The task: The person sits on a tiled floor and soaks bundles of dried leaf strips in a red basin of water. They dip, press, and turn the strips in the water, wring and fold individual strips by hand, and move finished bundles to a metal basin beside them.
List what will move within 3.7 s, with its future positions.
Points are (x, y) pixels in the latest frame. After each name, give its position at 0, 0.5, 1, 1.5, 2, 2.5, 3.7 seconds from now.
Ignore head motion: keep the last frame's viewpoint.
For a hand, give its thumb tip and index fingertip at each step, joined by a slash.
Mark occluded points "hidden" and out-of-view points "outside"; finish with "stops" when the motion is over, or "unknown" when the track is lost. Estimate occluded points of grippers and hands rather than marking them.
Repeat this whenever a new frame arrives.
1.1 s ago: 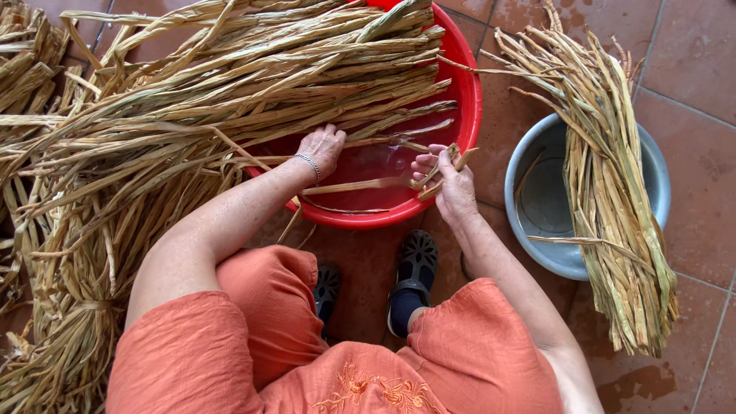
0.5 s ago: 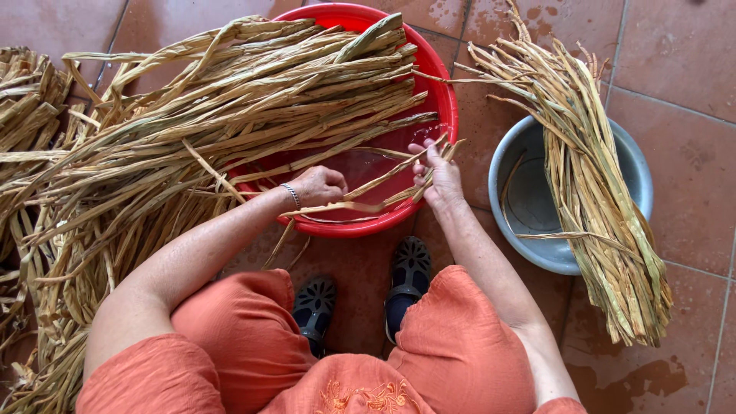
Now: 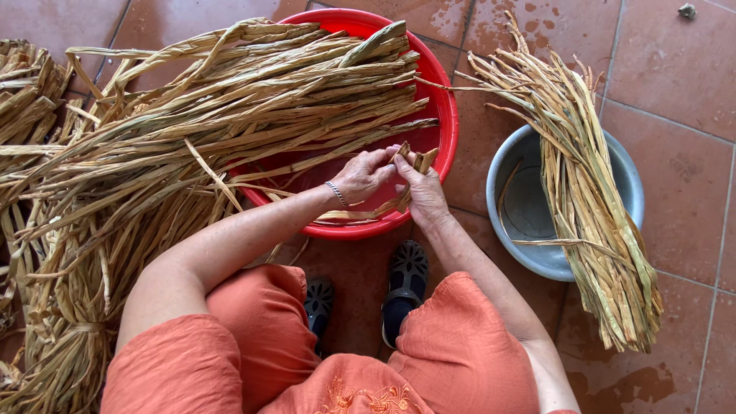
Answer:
small bunch of dried leaf strips: (408, 184) (420, 177) (459, 170) (490, 174) (485, 173) (393, 181) (417, 174)
left hand: (392, 170)/(396, 156) (392, 175)/(396, 184) (382, 191)/(380, 197) (373, 201)/(369, 203) (347, 196)/(348, 194) (341, 175)/(352, 155) (399, 164)/(400, 163)
right hand: (401, 158)/(395, 151) (432, 144)/(420, 149) (516, 143)/(507, 145) (565, 155)/(562, 154) (581, 160)/(570, 157) (395, 168)/(388, 170) (407, 158)/(407, 151)

